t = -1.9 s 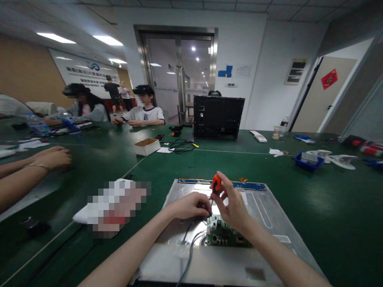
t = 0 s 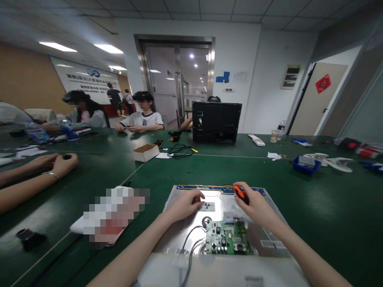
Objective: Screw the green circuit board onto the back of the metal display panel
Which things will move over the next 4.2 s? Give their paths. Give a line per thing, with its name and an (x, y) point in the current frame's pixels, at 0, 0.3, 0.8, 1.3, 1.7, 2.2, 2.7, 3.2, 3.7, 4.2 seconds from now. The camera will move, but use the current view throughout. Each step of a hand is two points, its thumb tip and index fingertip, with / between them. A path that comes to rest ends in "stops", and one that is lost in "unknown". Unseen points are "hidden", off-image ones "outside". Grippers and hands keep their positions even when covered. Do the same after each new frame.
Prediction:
orange and black screwdriver: (245, 198) (255, 212) (262, 228) (255, 222) (225, 209) (227, 215) (225, 214) (220, 204) stops
left hand: (201, 203)/(204, 202) (204, 205)/(206, 204) (200, 206)/(200, 209) (198, 248)/(204, 252) (202, 251)/(208, 258) (203, 251)/(209, 254) stops
right hand: (237, 197)/(233, 188) (243, 209)/(240, 199) (247, 210)/(244, 202) (244, 196)/(239, 198) (222, 185)/(220, 184) (224, 190)/(222, 190) (223, 191)/(222, 191) (219, 184)/(218, 181) (219, 186)/(219, 184) (222, 186)/(221, 183)

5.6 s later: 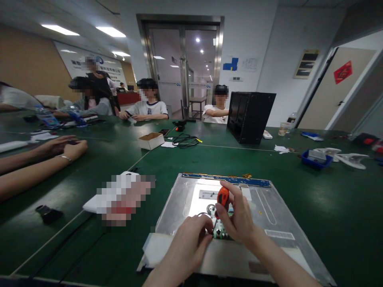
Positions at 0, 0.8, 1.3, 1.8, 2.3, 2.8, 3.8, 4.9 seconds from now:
right hand: (218, 205)/(219, 185) (218, 205)/(219, 184) (219, 205)/(219, 185) (218, 209)/(218, 188) (214, 210)/(218, 190) (219, 211)/(218, 192) stops

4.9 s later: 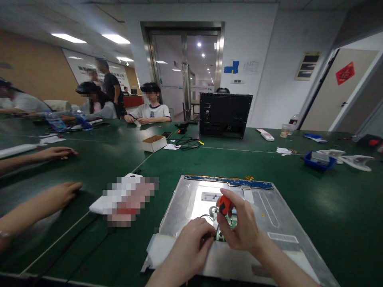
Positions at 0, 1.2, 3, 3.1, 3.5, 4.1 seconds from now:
right hand: (223, 214)/(220, 193) (222, 215)/(221, 193) (221, 221)/(219, 203) (221, 217)/(220, 200) (222, 215)/(221, 193) (219, 213)/(219, 192)

